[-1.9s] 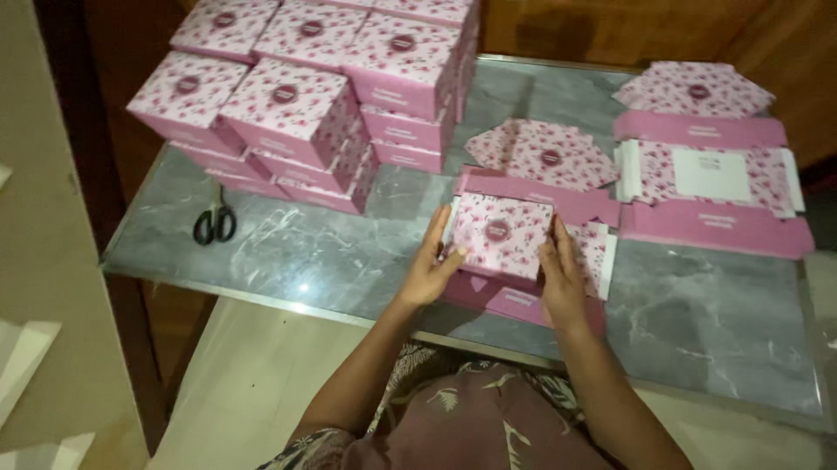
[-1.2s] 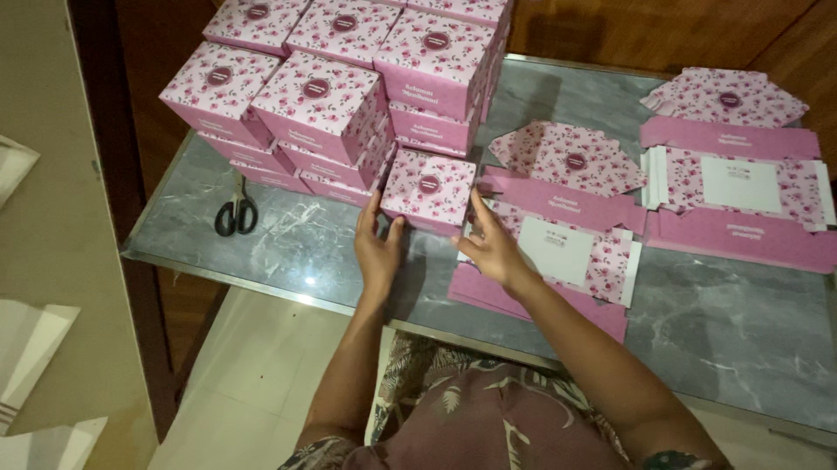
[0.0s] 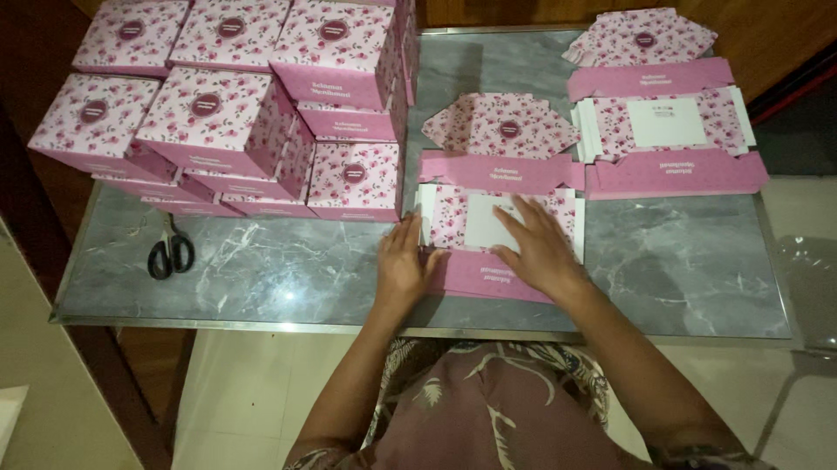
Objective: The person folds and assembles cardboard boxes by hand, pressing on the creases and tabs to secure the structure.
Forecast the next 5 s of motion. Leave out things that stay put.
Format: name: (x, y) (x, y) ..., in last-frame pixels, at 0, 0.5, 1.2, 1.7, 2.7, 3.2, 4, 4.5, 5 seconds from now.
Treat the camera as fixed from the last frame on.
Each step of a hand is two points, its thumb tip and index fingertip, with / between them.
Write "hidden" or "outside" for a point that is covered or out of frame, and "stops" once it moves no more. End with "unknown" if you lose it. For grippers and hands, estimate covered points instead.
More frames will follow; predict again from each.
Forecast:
pink floral box blank with brown inside: (500, 206) (504, 205) (501, 194) (611, 131) (532, 208) (539, 195) (519, 182) (516, 179) (512, 178)
left hand: (441, 250)/(415, 214) (432, 233)/(410, 200) (407, 255)/(405, 236) (451, 226)/(448, 196) (462, 205)/(466, 183) (472, 171)/(494, 158) (545, 265)/(547, 225) (549, 268)/(563, 238) (527, 245)/(541, 224)
right hand: (494, 250)/(497, 208) (492, 304)/(485, 251) (531, 250)/(528, 243) (707, 208)/(708, 215) (637, 258)/(631, 248) (652, 243)/(615, 230) (591, 239)/(591, 209) (593, 250)/(595, 224) (513, 294)/(527, 248)

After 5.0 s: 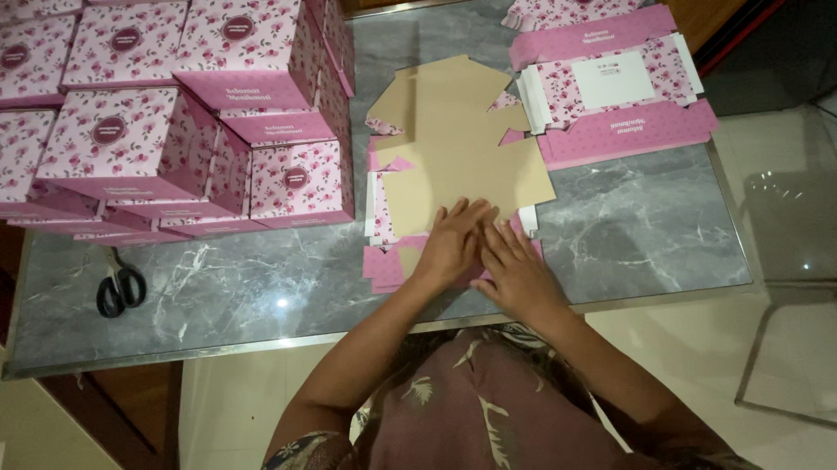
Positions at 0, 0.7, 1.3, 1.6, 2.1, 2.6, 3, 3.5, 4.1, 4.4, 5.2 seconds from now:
pink floral box blank with brown inside: (455, 164) (454, 165) (454, 166) (455, 169) (451, 169) (446, 169) (442, 168) (440, 173) (438, 177) (436, 179) (448, 190)
left hand: (479, 231)/(492, 208) (503, 254)/(508, 230) (489, 256)/(498, 238) (484, 256)/(495, 233) (510, 242)/(491, 181) (511, 241)/(479, 174) (510, 241)/(480, 175) (467, 197)/(455, 153) (478, 215)/(469, 173) (475, 213)/(467, 170) (488, 188)/(461, 143)
right hand: (471, 283)/(480, 234) (525, 243)/(528, 215) (483, 292)/(493, 221) (470, 302)/(481, 229) (562, 205)/(580, 178) (550, 161)/(533, 148) (502, 180)/(511, 144) (465, 208)/(474, 172) (451, 178)/(461, 137) (461, 193)/(470, 152) (505, 139)/(523, 91)

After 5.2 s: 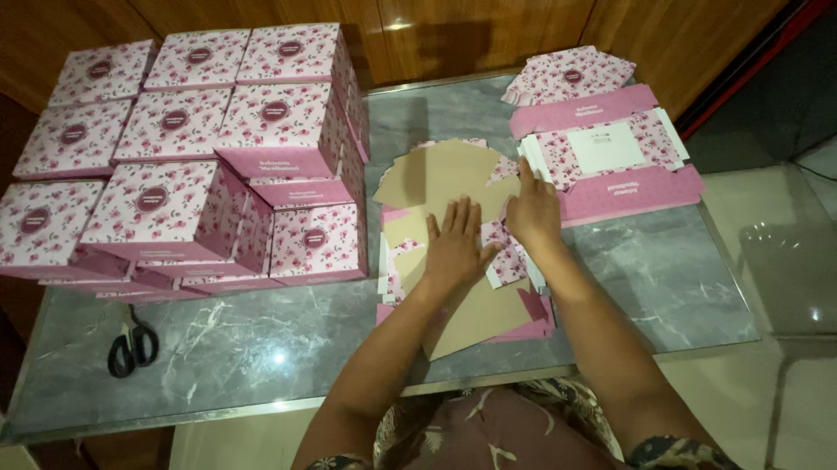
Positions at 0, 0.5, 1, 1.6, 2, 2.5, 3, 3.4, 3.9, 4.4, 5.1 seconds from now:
left hand: (500, 244)/(474, 203) (501, 244)/(474, 203) (484, 231)/(464, 193) (467, 220)/(451, 190) (466, 219)/(450, 190) (464, 183)/(448, 161) (467, 185)/(459, 157) (423, 168)/(420, 143) (425, 160)/(420, 140) (427, 165)/(425, 145) (420, 263)/(424, 238)
right hand: (513, 198)/(528, 156) (516, 193)/(521, 166) (466, 221)/(475, 188) (509, 188)/(500, 172) (494, 170)/(502, 150) (496, 158)/(495, 138) (479, 153)/(478, 144) (444, 189)/(445, 160) (456, 171)/(461, 139) (526, 292)/(527, 251) (562, 292)/(561, 269)

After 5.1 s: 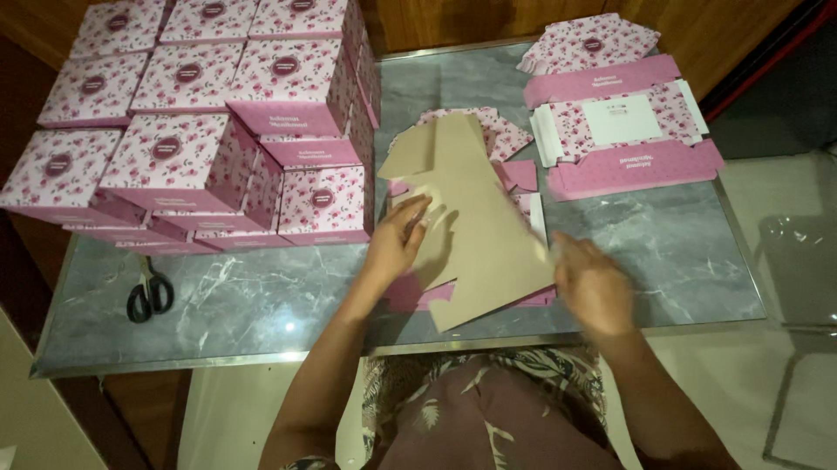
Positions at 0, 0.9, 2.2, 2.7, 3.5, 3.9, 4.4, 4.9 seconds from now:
pink floral box blank with brown inside: (468, 219) (478, 244) (496, 246) (493, 248) (490, 245) (493, 245) (490, 239) (486, 240)
left hand: (421, 222)/(426, 197) (390, 219)/(389, 214) (508, 311)/(513, 281) (507, 297)/(511, 284) (543, 334)/(546, 275) (544, 330)/(546, 271) (549, 319)/(549, 268) (554, 305)/(555, 275)
right hand: (561, 255)/(561, 232) (598, 154)/(613, 113) (541, 299)/(536, 287) (561, 294)/(552, 282) (554, 264)/(561, 229) (640, 284)/(603, 260) (604, 325)/(587, 287) (601, 298)/(594, 293)

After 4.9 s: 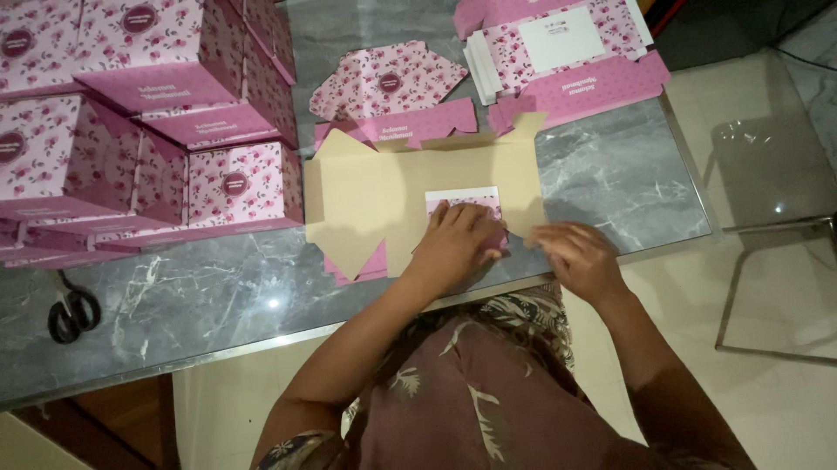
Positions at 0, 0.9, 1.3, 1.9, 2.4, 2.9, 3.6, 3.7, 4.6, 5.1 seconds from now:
pink floral box blank with brown inside: (422, 198) (422, 198) (421, 198) (420, 200) (423, 196) (427, 168) (407, 167) (410, 166) (421, 176) (422, 176)
left hand: (498, 257)/(497, 226) (512, 233)/(503, 221) (511, 233)/(514, 223) (510, 223)/(508, 213) (524, 223)/(526, 210) (403, 236)/(390, 198) (394, 256)/(399, 226) (395, 255)/(396, 227) (412, 240)/(400, 223) (415, 224)/(387, 197)
right hand: (545, 243)/(538, 239) (534, 225)/(538, 194) (541, 235)/(539, 216) (536, 219)/(545, 179) (535, 219)/(549, 181) (561, 205)/(558, 195) (477, 214)/(443, 199) (467, 228)/(424, 209) (431, 227)/(425, 207) (427, 221)/(412, 180)

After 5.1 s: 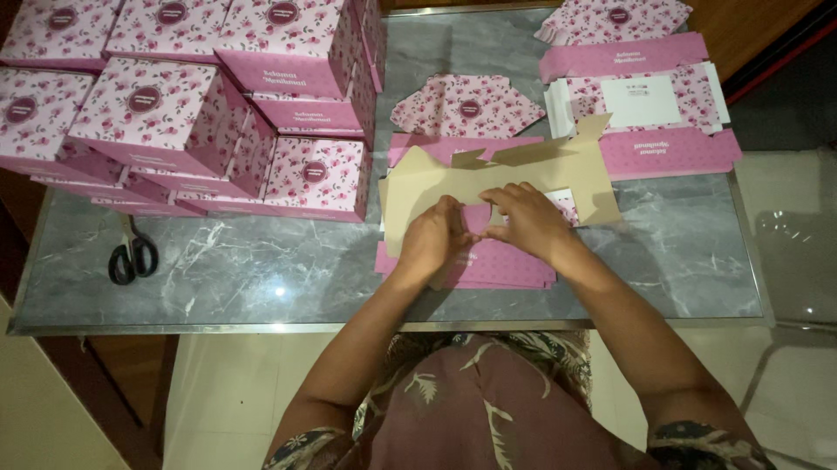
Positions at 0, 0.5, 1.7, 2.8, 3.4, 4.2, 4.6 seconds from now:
pink floral box blank with brown inside: (493, 193) (492, 191) (503, 192) (498, 170) (501, 175) (482, 208) (482, 149)
left hand: (478, 237)/(456, 206) (477, 239)/(458, 199) (436, 270)/(444, 253) (429, 240)/(413, 234) (418, 244)/(414, 237) (402, 229)/(372, 188) (417, 215)/(405, 184)
right hand: (488, 236)/(483, 195) (502, 238)/(495, 194) (477, 271)/(467, 249) (461, 237)/(463, 217) (463, 232)/(463, 216) (503, 279)/(491, 271) (557, 231)/(534, 207)

